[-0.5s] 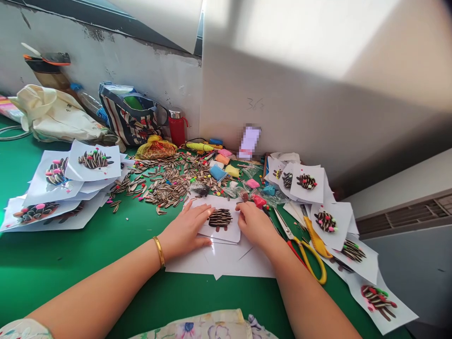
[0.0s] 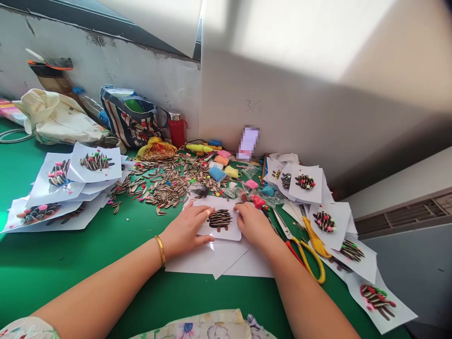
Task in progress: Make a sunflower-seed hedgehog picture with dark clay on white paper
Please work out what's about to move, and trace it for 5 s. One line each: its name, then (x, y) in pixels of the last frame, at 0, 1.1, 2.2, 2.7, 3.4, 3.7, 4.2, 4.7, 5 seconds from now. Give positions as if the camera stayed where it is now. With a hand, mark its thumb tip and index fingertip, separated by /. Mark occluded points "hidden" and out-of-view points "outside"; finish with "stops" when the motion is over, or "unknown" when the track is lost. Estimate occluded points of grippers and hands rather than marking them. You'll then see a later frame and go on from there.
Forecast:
red clay in clear plastic bag: (258, 202) (254, 194) (223, 219) (224, 220) (224, 217) (221, 220) (256, 199) (257, 203) (257, 203)
small pinch of red clay: hidden hidden hidden hidden hidden hidden (217, 204) (221, 216) (222, 216)
left hand: (211, 238)/(216, 212) (216, 215)/(218, 207) (223, 221)/(222, 224) (224, 222)/(224, 223) (222, 219)/(222, 217) (222, 219)/(222, 221) (217, 205)/(219, 204) (222, 213)/(221, 219) (225, 220)/(222, 226)
right hand: (241, 215)/(235, 211) (255, 200)/(254, 195) (229, 220)/(224, 223) (228, 221)/(224, 225) (231, 217)/(225, 221) (227, 219)/(222, 224) (259, 203)/(256, 200) (228, 220)/(225, 208) (225, 223)/(222, 219)

